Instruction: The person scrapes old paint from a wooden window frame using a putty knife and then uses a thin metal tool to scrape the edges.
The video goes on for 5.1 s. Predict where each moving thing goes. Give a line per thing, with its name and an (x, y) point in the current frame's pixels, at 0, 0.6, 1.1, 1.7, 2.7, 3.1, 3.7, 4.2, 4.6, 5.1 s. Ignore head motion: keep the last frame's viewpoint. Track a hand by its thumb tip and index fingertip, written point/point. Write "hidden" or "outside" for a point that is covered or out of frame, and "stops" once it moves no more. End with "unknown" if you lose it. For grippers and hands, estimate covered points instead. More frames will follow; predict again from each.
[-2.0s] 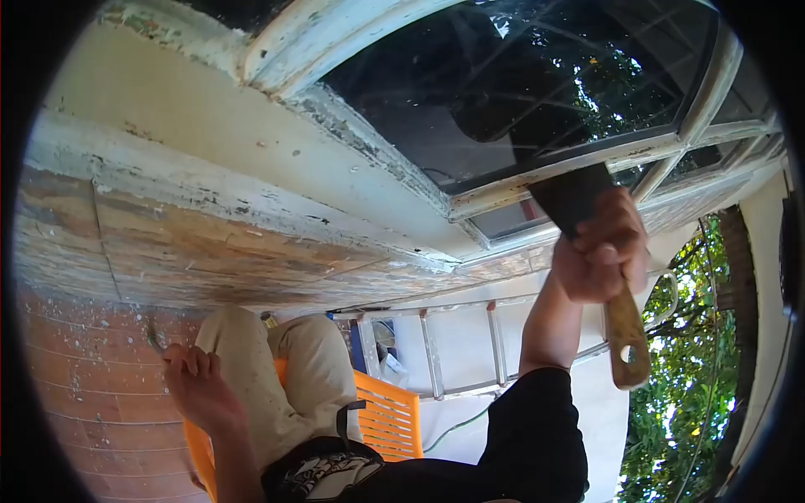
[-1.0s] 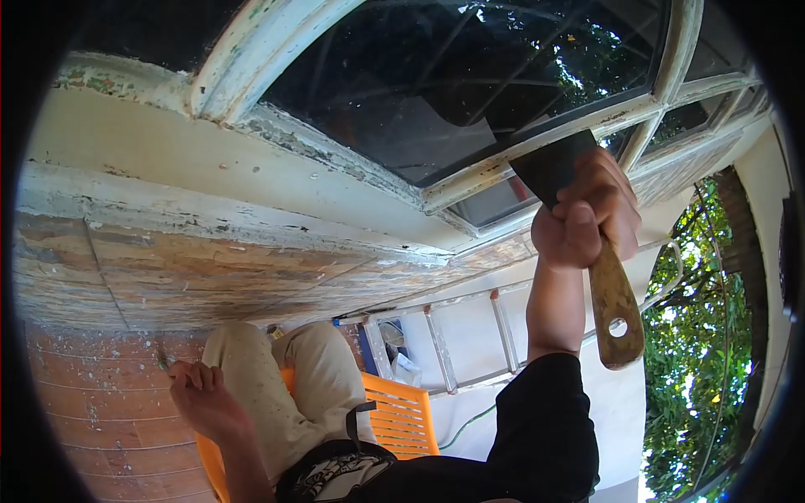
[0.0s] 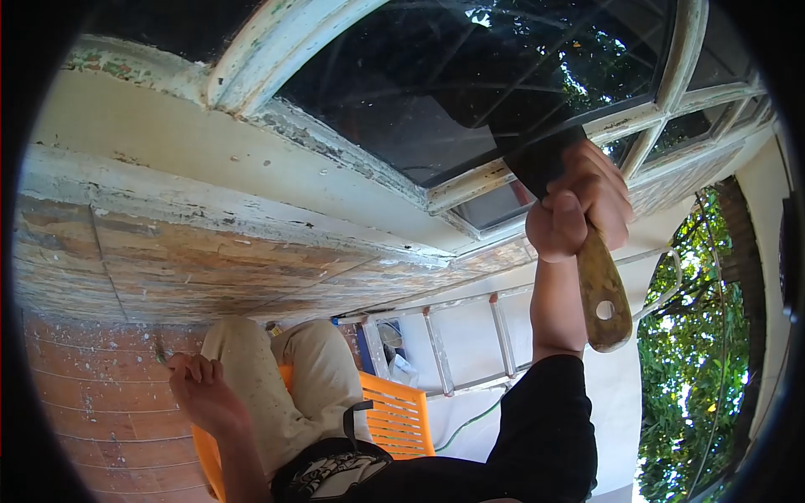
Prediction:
putty knife with wooden handle: (579, 223) (607, 226) (603, 230) (631, 238) (422, 377) (411, 371) (399, 374) (428, 344) (413, 331) (432, 321)
right hand: (582, 192)/(580, 208) (607, 195)/(596, 203) (614, 195)/(598, 205) (636, 212)/(619, 217) (416, 368)/(418, 375) (420, 363)/(400, 369) (404, 390)/(412, 357) (447, 371)/(412, 357) (422, 358)/(397, 349) (437, 355)/(419, 340)

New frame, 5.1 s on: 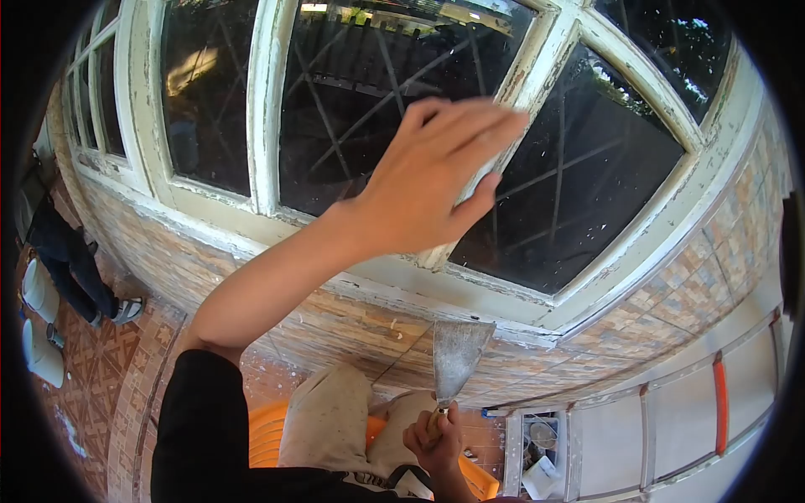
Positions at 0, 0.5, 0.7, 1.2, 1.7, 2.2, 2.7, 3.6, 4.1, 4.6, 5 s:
putty knife with wooden handle: (450, 380) (457, 379) (445, 376) (435, 293) (402, 283) (410, 287) (397, 278) (382, 252) (385, 251) (396, 223) (398, 225)
left hand: (485, 185)/(523, 128) (361, 272)/(367, 250) (292, 329)/(289, 322) (244, 338)/(248, 342) (225, 336)/(229, 345) (222, 336)/(228, 344) stops
right hand: (445, 415)/(431, 395) (454, 413)/(441, 406) (439, 400)/(442, 384) (423, 292)/(416, 299) (407, 275)/(379, 268) (408, 270)/(393, 268) (412, 264)/(376, 271) (406, 224)/(370, 233) (412, 229)/(372, 237) (420, 202)/(381, 217) (422, 200)/(385, 213)

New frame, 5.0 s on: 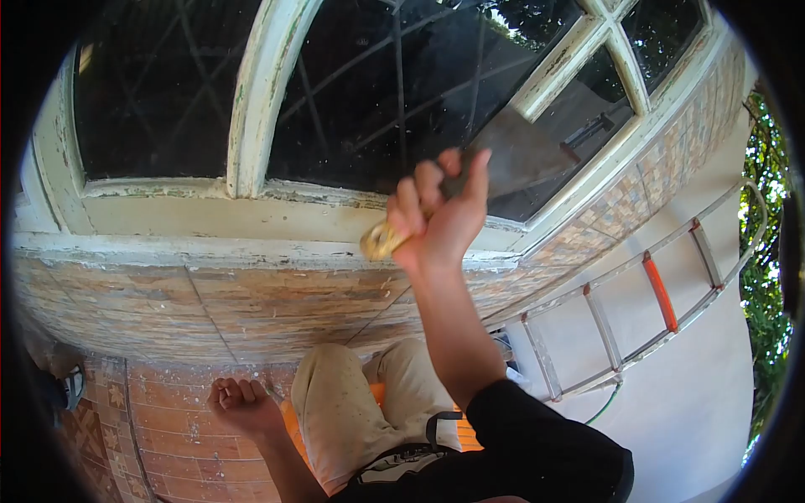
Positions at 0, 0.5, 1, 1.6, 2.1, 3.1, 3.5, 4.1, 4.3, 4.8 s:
putty knife with wooden handle: (465, 181) (463, 195) (477, 172) (490, 154) (510, 127) (508, 144) (482, 161) (508, 131) (494, 159) (514, 121)
right hand: (490, 156)/(449, 170) (481, 165)/(446, 182) (502, 145)/(465, 162) (512, 127)/(474, 142) (537, 104)/(497, 116) (526, 116)/(494, 131) (500, 123)/(472, 138) (519, 99)/(493, 111) (509, 113)/(488, 131) (517, 91)/(496, 104)

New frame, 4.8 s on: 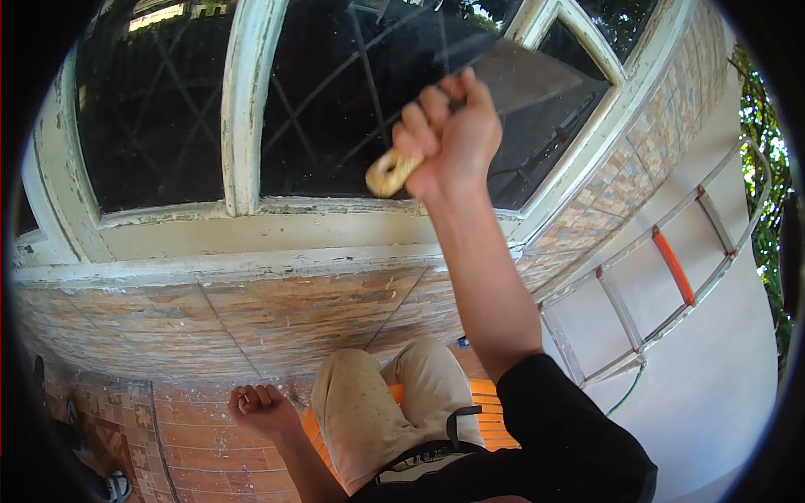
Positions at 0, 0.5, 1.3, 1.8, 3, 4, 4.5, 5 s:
putty knife with wooden handle: (468, 111) (482, 88) (472, 113) (484, 90) (455, 178) (417, 348) (454, 362) (488, 296)
left hand: (230, 391)/(241, 395) (230, 391)/(241, 397) (232, 390)/(242, 396) (232, 391)/(243, 398) (242, 382)/(251, 386) (387, 330)/(393, 322) (448, 333)/(447, 322) (533, 282)/(546, 242)
right hand: (468, 82)/(448, 98) (487, 43)/(470, 56) (473, 59)/(462, 73) (481, 47)/(472, 61) (448, 174)/(429, 192) (413, 365)/(409, 357) (448, 377)/(435, 361) (485, 329)/(491, 286)

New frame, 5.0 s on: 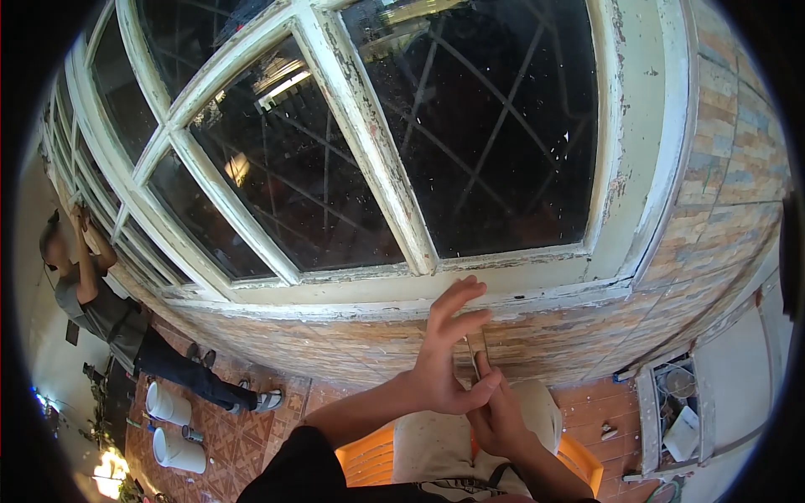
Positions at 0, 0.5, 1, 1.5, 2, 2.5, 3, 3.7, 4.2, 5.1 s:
putty knife with wooden handle: (481, 367) (434, 365) (428, 342) (440, 325) (455, 313) (458, 310) (460, 307) (462, 306) (464, 302) (458, 315)
left hand: (498, 370)/(488, 323) (439, 343)/(416, 296) (433, 324)/(384, 263) (444, 301)/(415, 264) (453, 293)/(432, 251) (457, 292)/(439, 248) (458, 291)/(444, 248) (461, 290)/(443, 250) (462, 286)/(447, 241) (456, 297)/(444, 252)
right hand: (472, 402)/(477, 358) (451, 418)/(453, 369) (444, 402)/(447, 348) (451, 394)/(456, 338) (477, 380)/(469, 328) (483, 379)/(471, 329) (487, 376)/(471, 332) (490, 377)/(472, 331) (492, 373)/(475, 326) (480, 387)/(468, 340)

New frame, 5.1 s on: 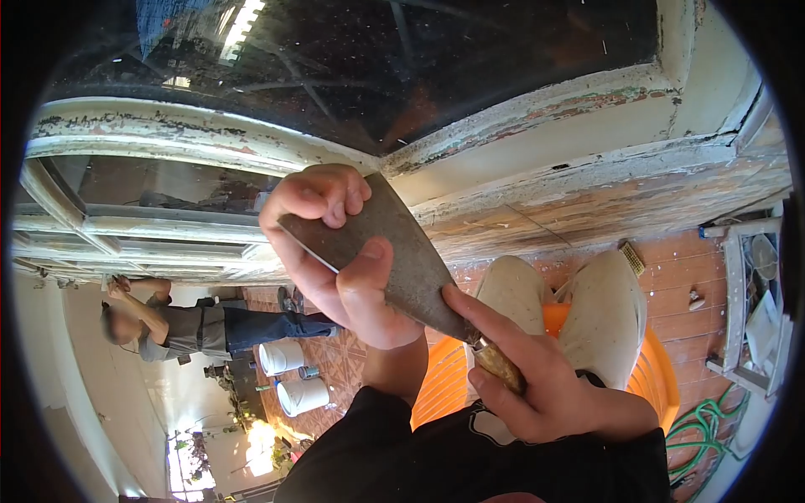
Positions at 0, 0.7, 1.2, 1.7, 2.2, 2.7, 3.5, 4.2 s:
putty knife with wooden handle: (409, 283) (431, 259) (429, 273) (421, 296) (410, 269) (400, 262) (408, 253) (408, 235)
left hand: (382, 262)/(313, 194) (386, 233)/(316, 186) (380, 254)/(316, 217) (383, 283)/(310, 249) (368, 259)/(292, 230) (352, 257)/(273, 233) (366, 240)/(280, 214) (370, 221)/(290, 200)
right hand: (485, 378)/(459, 298) (509, 344)/(471, 262) (517, 353)/(473, 286) (491, 368)/(467, 291) (486, 343)/(464, 270) (487, 337)/(451, 262) (510, 309)/(463, 239) (509, 300)/(463, 225)

